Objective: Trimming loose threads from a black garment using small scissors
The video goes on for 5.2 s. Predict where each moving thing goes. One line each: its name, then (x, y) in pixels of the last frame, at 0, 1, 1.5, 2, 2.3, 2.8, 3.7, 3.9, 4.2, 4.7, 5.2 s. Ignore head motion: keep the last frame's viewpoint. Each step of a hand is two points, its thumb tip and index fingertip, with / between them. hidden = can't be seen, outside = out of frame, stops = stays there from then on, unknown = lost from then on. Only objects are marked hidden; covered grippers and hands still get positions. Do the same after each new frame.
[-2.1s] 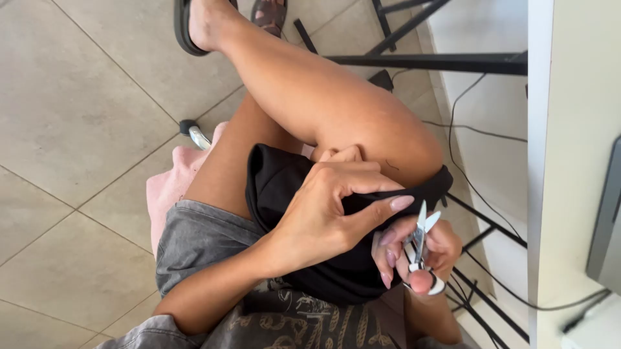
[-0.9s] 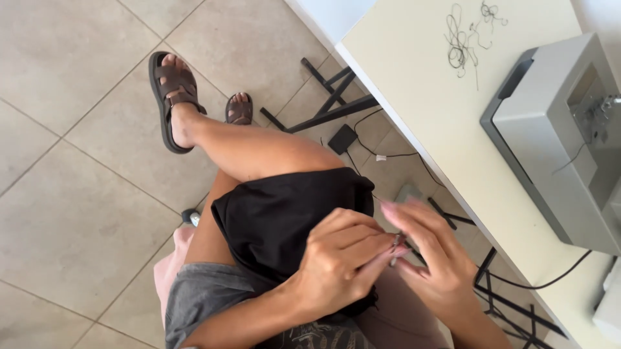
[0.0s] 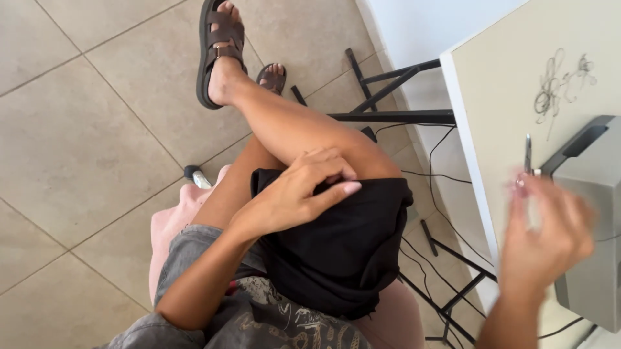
black garment: (335, 244) (343, 254) (346, 255) (351, 257) (353, 261) (359, 260) (360, 255) (363, 255) (363, 268) (379, 294) (401, 321)
left hand: (357, 185)/(351, 192) (382, 203)/(372, 195) (379, 208)/(384, 199) (379, 206)/(383, 199) (370, 218)/(365, 232) (358, 234)/(349, 244) (391, 254)/(381, 266) (393, 253)/(381, 264) (390, 243)/(383, 245) (404, 215)/(418, 209) (420, 249)/(439, 240)
right hand: (523, 175)/(522, 179) (399, 196)/(395, 201) (384, 201)/(392, 194) (391, 224)/(415, 194) (405, 204)/(409, 212) (418, 232)/(427, 247) (401, 225)/(404, 240) (390, 222)/(404, 231) (405, 216)/(408, 203) (398, 231)/(414, 203) (451, 256)/(469, 219)

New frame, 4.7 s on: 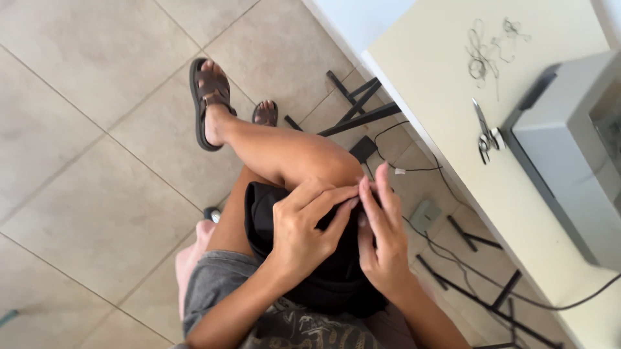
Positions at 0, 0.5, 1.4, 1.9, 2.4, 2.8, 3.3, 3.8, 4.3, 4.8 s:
black garment: (330, 262) (353, 279) (356, 320) outside outside (376, 338) (377, 342) (367, 324) stops
left hand: (351, 194)/(358, 186) (374, 222)/(385, 209) (349, 277)/(332, 275) (343, 333)/(338, 346) (358, 335)/outside (360, 329)/(356, 337) (384, 341)/(366, 338) (323, 305)/(330, 311) (330, 309)/(322, 303) (349, 344)/outside
right hand: (366, 215)/(365, 184) (404, 223)/(408, 186) (345, 268)/(350, 261) (372, 305)/(370, 300) (371, 320)/(380, 319) (408, 309)/(382, 292) (389, 311)/(400, 290) (387, 291)/(390, 293) (379, 298)/(376, 293) (362, 308)/(376, 296)

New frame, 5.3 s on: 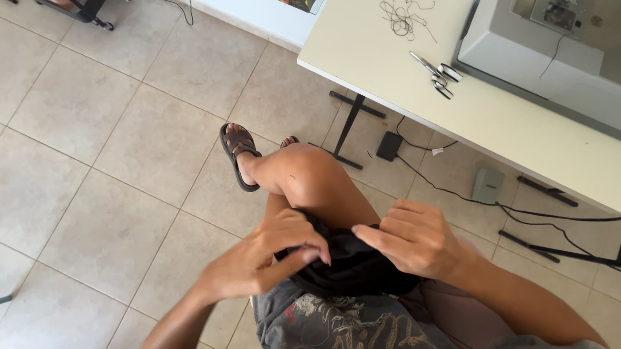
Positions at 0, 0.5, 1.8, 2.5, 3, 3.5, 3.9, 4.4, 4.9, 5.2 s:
black garment: (349, 264) (356, 269) (338, 240) (357, 240) (354, 238) (362, 251) (368, 255) (355, 245) (343, 243) (341, 241)
left hand: (314, 253)/(328, 263) (310, 250)/(312, 283) (322, 155)/(339, 148) (389, 185)/(392, 172) (335, 197)/(332, 184) (358, 213)/(357, 197) (363, 219)/(366, 206) (333, 221)/(318, 237) (290, 241)/(291, 250) (288, 233)/(283, 226)
right hand: (362, 230)/(356, 229) (361, 256)/(349, 245) (348, 168)/(339, 152) (499, 123)/(464, 102) (405, 173)/(408, 168) (372, 176)/(362, 187) (390, 186)/(387, 201) (371, 175)/(363, 178) (315, 144)/(320, 157) (341, 134)/(338, 146)

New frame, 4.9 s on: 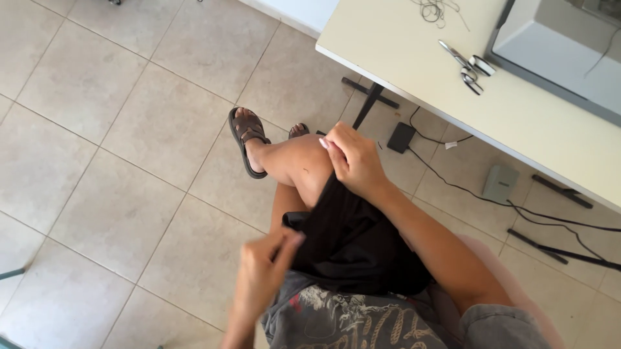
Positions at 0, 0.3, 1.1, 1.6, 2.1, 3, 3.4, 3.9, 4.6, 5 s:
black garment: (354, 242) (352, 240) (363, 247) (361, 247) (361, 251) (365, 248) (363, 240) (357, 237) (345, 240) (340, 254)
left hand: (299, 239)/(300, 248) (297, 230)/(292, 223) (342, 209)/(344, 200) (351, 211)/(350, 198) (331, 221)/(315, 234) (367, 197)/(358, 190) (332, 201)/(328, 207) (337, 200)/(330, 202) (315, 197)/(314, 192) (307, 234)/(300, 250)
right hand: (327, 138)/(333, 152) (357, 129)/(352, 142) (347, 169)/(338, 168) (396, 141)/(399, 157) (334, 147)/(350, 168) (378, 144)/(381, 170) outside/(466, 27) outside (329, 219)/(311, 165) (366, 201)/(380, 211)

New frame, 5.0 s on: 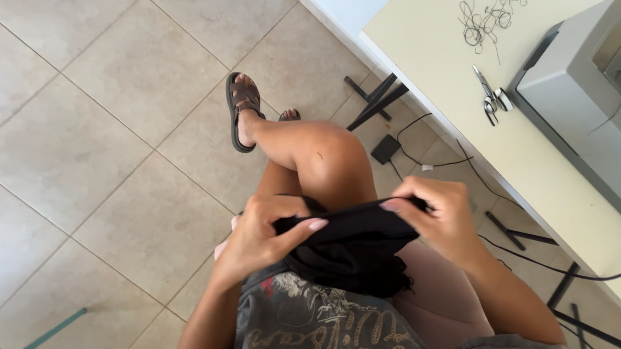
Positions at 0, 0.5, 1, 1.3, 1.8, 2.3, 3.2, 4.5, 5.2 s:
black garment: (349, 247) (345, 259) (336, 262) (326, 261) (326, 259) (331, 257) (325, 251) (314, 246) (309, 246)
left hand: (326, 220)/(311, 235) (311, 237)/(274, 251) (375, 257)/(388, 256) (380, 241)/(394, 242) (373, 232)/(381, 239) (365, 232)/(379, 220) (304, 244)/(312, 223) (255, 251)/(270, 239) (223, 269)/(237, 255)
right hand: (382, 200)/(392, 213) (425, 238)/(429, 251) (416, 222)/(413, 235) (393, 239)/(398, 224) (503, 203)/(495, 205) (497, 212)/(470, 223) (375, 200)/(370, 194) (393, 200)/(411, 214) (414, 208)/(434, 216)

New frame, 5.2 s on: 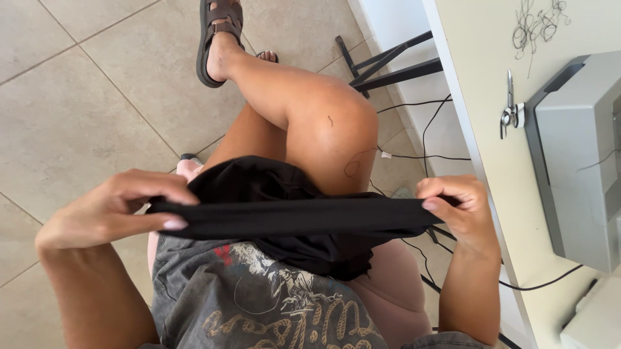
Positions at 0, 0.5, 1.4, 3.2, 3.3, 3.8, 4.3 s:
black garment: (296, 219) (309, 232) (307, 200) (324, 202) (325, 203) (319, 208) (318, 211)
loose black thread: (355, 165) (355, 165) (355, 165) (567, 5) (570, 9) hidden hidden
left hand: (179, 227)/(199, 212) (351, 228)/(351, 218) (323, 162)/(321, 173) (330, 188)/(321, 186) (329, 188)/(321, 187) (332, 190)/(325, 187) (336, 178)/(330, 176)
right hand: (424, 202)/(434, 213) (406, 213)/(400, 217) (343, 177)/(361, 187) outside outside/(598, 0) (446, 76)/(439, 55) (404, 126)/(390, 133)

